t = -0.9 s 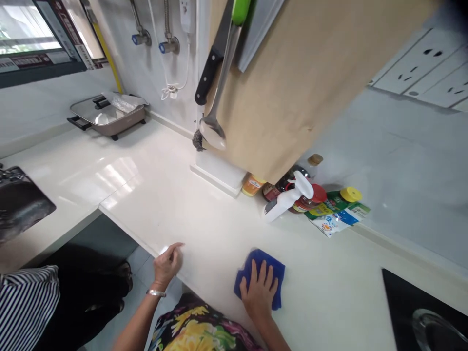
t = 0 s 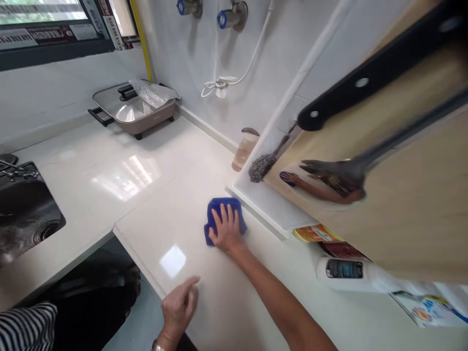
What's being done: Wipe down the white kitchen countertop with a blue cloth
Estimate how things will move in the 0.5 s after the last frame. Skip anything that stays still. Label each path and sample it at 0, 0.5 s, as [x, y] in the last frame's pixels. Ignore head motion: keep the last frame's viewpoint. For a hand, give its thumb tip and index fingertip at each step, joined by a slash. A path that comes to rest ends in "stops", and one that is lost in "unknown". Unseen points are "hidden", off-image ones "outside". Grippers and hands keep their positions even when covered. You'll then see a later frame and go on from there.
blue cloth: [224, 220] [210, 175]
right hand: [211, 229]/[214, 209] [197, 182]/[200, 169]

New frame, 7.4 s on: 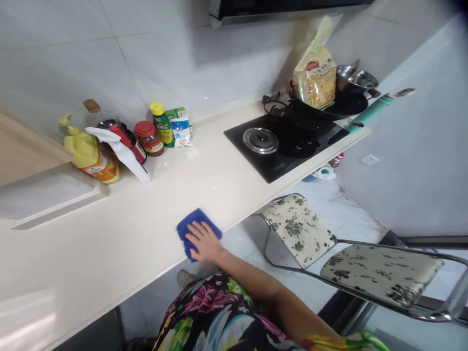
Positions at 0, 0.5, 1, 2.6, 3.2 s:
blue cloth: [199, 233] [251, 200] [224, 221] [258, 195] [174, 245]
right hand: [190, 251]/[185, 236] [243, 209]/[239, 198] [213, 231]/[214, 217] [252, 201]/[249, 190] [161, 262]/[160, 241]

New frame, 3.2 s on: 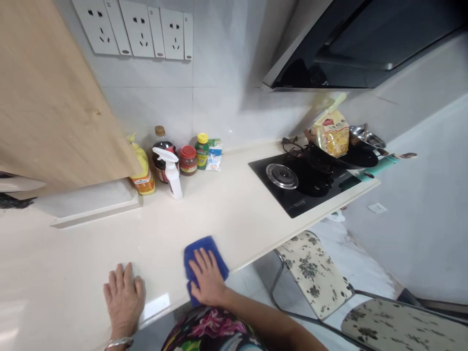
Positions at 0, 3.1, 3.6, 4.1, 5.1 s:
blue cloth: [205, 267] [222, 213] [216, 200] [198, 189] [184, 250]
right hand: [191, 284]/[191, 260] [218, 221]/[212, 208] [209, 206]/[206, 195] [188, 192]/[191, 182] [176, 266]/[166, 247]

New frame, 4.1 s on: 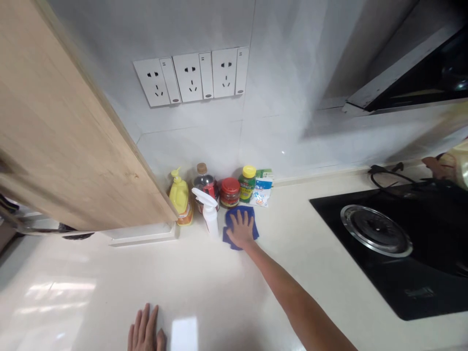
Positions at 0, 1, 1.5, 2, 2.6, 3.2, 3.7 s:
blue cloth: [240, 225] [215, 311] [192, 252] [190, 263] [278, 323] outside outside
right hand: [228, 227]/[232, 214] [204, 331]/[195, 300] [180, 258]/[185, 240] [179, 272]/[182, 250] [269, 329]/[263, 301] outside/[260, 341] outside

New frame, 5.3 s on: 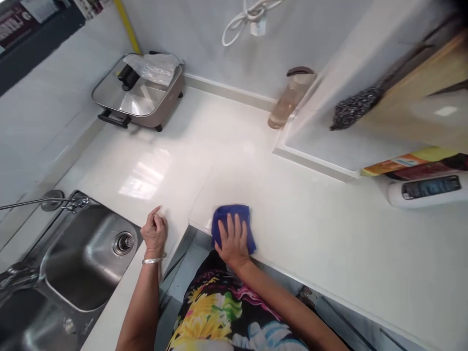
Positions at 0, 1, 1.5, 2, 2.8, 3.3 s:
blue cloth: [233, 228] [293, 255] [368, 263] [277, 182] [231, 186] [244, 151]
right hand: [215, 243]/[219, 221] [273, 264]/[279, 245] [356, 250]/[369, 245] [264, 177]/[278, 168] [281, 245]/[287, 235] [281, 246]/[290, 238]

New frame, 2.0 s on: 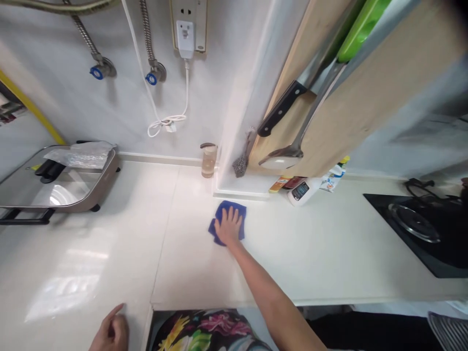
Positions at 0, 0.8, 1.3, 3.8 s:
blue cloth: [228, 221] [192, 243] [194, 205] [189, 259]
left hand: [119, 316]/[117, 309] [203, 245]/[202, 229] [204, 207]/[205, 198] [201, 269]/[203, 248]
right hand: [217, 221]/[225, 210] [252, 281]/[253, 267] [254, 282]/[257, 268] [221, 276]/[218, 261]

